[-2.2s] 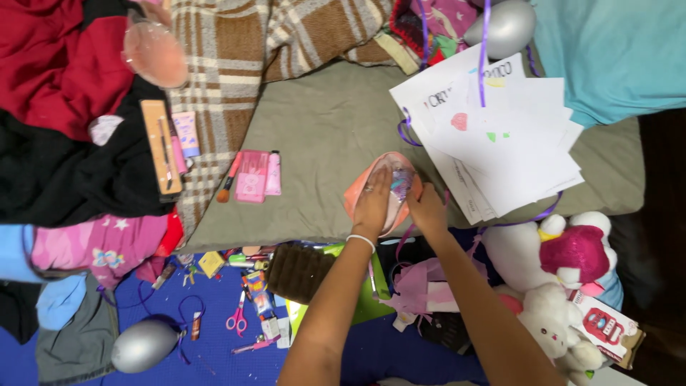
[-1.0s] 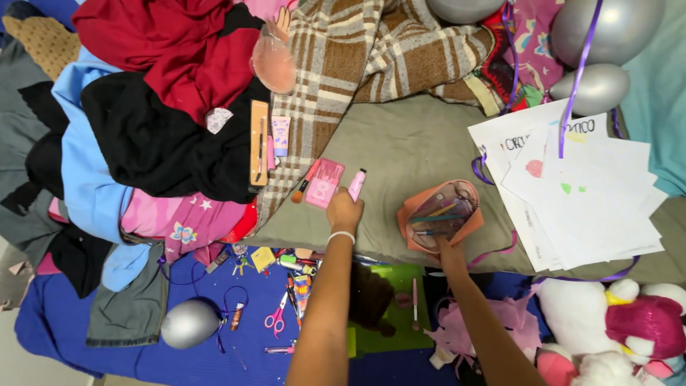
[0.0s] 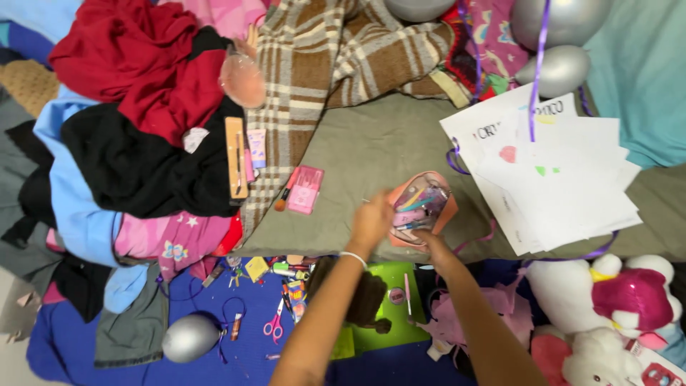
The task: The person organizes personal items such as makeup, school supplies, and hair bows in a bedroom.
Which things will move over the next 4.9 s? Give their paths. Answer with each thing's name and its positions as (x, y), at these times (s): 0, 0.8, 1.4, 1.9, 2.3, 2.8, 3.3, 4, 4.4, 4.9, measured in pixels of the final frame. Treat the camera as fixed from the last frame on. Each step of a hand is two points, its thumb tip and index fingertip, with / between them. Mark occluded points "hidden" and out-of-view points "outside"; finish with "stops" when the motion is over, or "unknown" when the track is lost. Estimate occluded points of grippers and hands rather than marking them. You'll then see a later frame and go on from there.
peach makeup pouch: (420, 211) (420, 211) (418, 210) (418, 212) (424, 212) (423, 211) (418, 210) (417, 210) (419, 211) (390, 206)
pink rectangular makeup case: (305, 190) (322, 191) (423, 206) (426, 203) (414, 203) stops
coral-handled makeup brush: (287, 189) (287, 189) (287, 189) (287, 189) (287, 189) (296, 190) (339, 184) hidden hidden hidden
left hand: (389, 205)/(388, 191) (327, 214)/(313, 206) (422, 234)/(403, 202) (413, 227)/(410, 195) (398, 217)/(396, 208) (296, 210)/(295, 205) (334, 198)/(329, 200) (424, 238)/(427, 227) (391, 205)/(380, 181) (370, 233)/(371, 217)
right hand: (417, 231)/(410, 230) (419, 232)/(419, 235) (424, 235)/(414, 235) (419, 231)/(417, 232) (421, 228)/(419, 232) (424, 225)/(425, 229) (420, 228)/(416, 234) (432, 229)/(424, 229) (424, 236)/(424, 233) (392, 224)/(395, 227)

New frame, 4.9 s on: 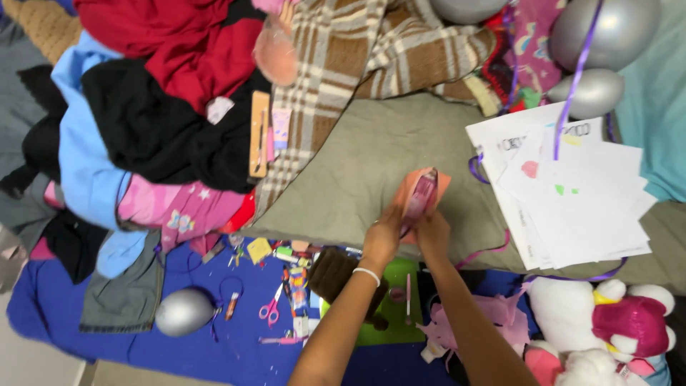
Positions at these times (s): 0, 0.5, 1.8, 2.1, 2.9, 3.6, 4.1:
peach makeup pouch: (420, 198) (343, 156) (321, 166) stops
brown furry pouch: (341, 280) (341, 280) (375, 271) (414, 226) (472, 264) outside outside
left hand: (395, 224)/(398, 207) (331, 174)/(329, 160) (387, 225)/(383, 225) (413, 170)/(413, 172) (416, 165)/(412, 168) outside outside
right hand: (418, 217)/(419, 221) (348, 168)/(345, 171) (389, 274)/(398, 241) (433, 213)/(429, 208) (455, 264)/(489, 195) outside outside

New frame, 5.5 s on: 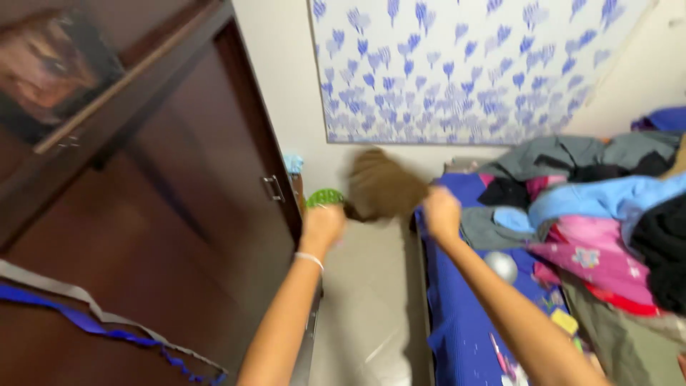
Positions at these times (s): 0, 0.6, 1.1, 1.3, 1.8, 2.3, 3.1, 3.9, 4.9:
brown furry pouch: (383, 187) (406, 178) (399, 193) (391, 187) (399, 204) (410, 193) (607, 351) outside outside
left hand: (340, 219)/(335, 219) (373, 208)/(363, 218) (354, 217)/(351, 224) (349, 215)/(346, 218) (360, 215)/(364, 211) (359, 222)/(367, 204) (590, 337)/(573, 331) outside outside
right hand: (414, 216)/(410, 210) (423, 216)/(430, 218) (408, 233)/(414, 236) (422, 223)/(427, 226) (427, 230)/(430, 231) (443, 222)/(444, 218) outside outside outside

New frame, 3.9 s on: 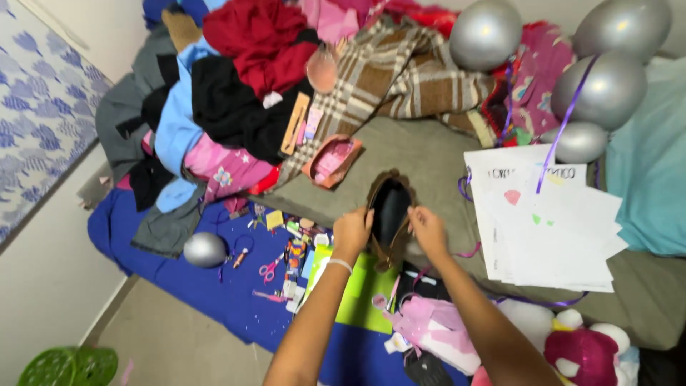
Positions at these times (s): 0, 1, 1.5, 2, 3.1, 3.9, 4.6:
peach makeup pouch: (332, 161) (332, 161) (332, 161) (332, 161) (332, 161) (337, 184) (235, 276)
brown furry pouch: (390, 214) (414, 195) stops
small round blush compact: (379, 301) (379, 301) (379, 301) hidden (364, 178) stops
light pink makeup brush: (393, 291) (393, 291) (393, 291) (398, 286) (376, 187) (367, 183) (366, 189)
left hand: (373, 213)/(364, 219) (380, 202)/(376, 204) (377, 305)/(382, 286) (380, 310)/(374, 293) (367, 182)/(355, 166) (306, 182)/(307, 179) (210, 289)/(212, 286)
right hand: (408, 212)/(410, 225) (414, 237)/(415, 240) (397, 301)/(400, 300) (393, 297)/(402, 297) (368, 200)/(374, 186) (355, 216)/(357, 190) (245, 280)/(229, 257)

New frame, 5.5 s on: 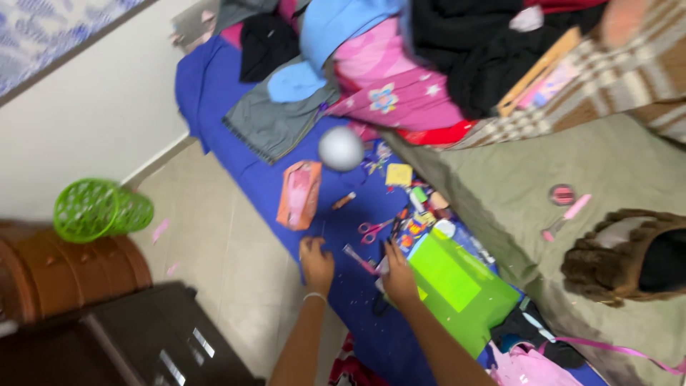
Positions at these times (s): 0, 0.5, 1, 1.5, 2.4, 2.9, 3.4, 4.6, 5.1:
thin small stick: (323, 229) (302, 227) (277, 225) (142, 206) (44, 189) (37, 194) (41, 198) hidden hidden
left hand: (323, 249)/(320, 240) (344, 245)/(340, 232) (255, 273)/(252, 273) (80, 259)/(73, 253) outside outside outside outside outside
right hand: (386, 273)/(387, 242) (385, 256)/(385, 248) (250, 266)/(241, 268) (59, 252)/(60, 256) outside outside outside outside outside

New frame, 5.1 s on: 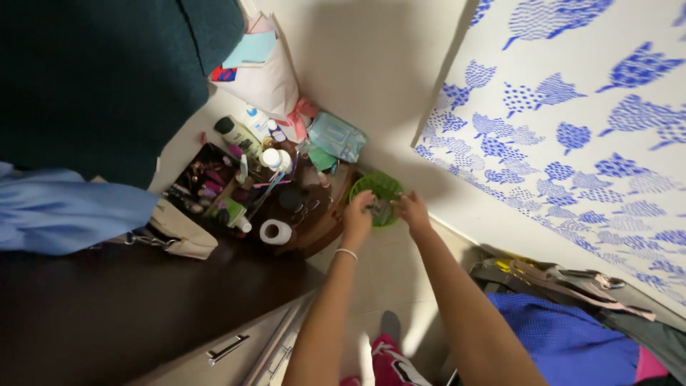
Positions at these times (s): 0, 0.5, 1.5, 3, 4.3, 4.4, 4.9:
left hand: (366, 215)/(372, 193) (403, 270)/(414, 252) outside outside outside outside outside
right hand: (402, 196)/(401, 193) (428, 269)/(434, 252) outside outside outside outside outside

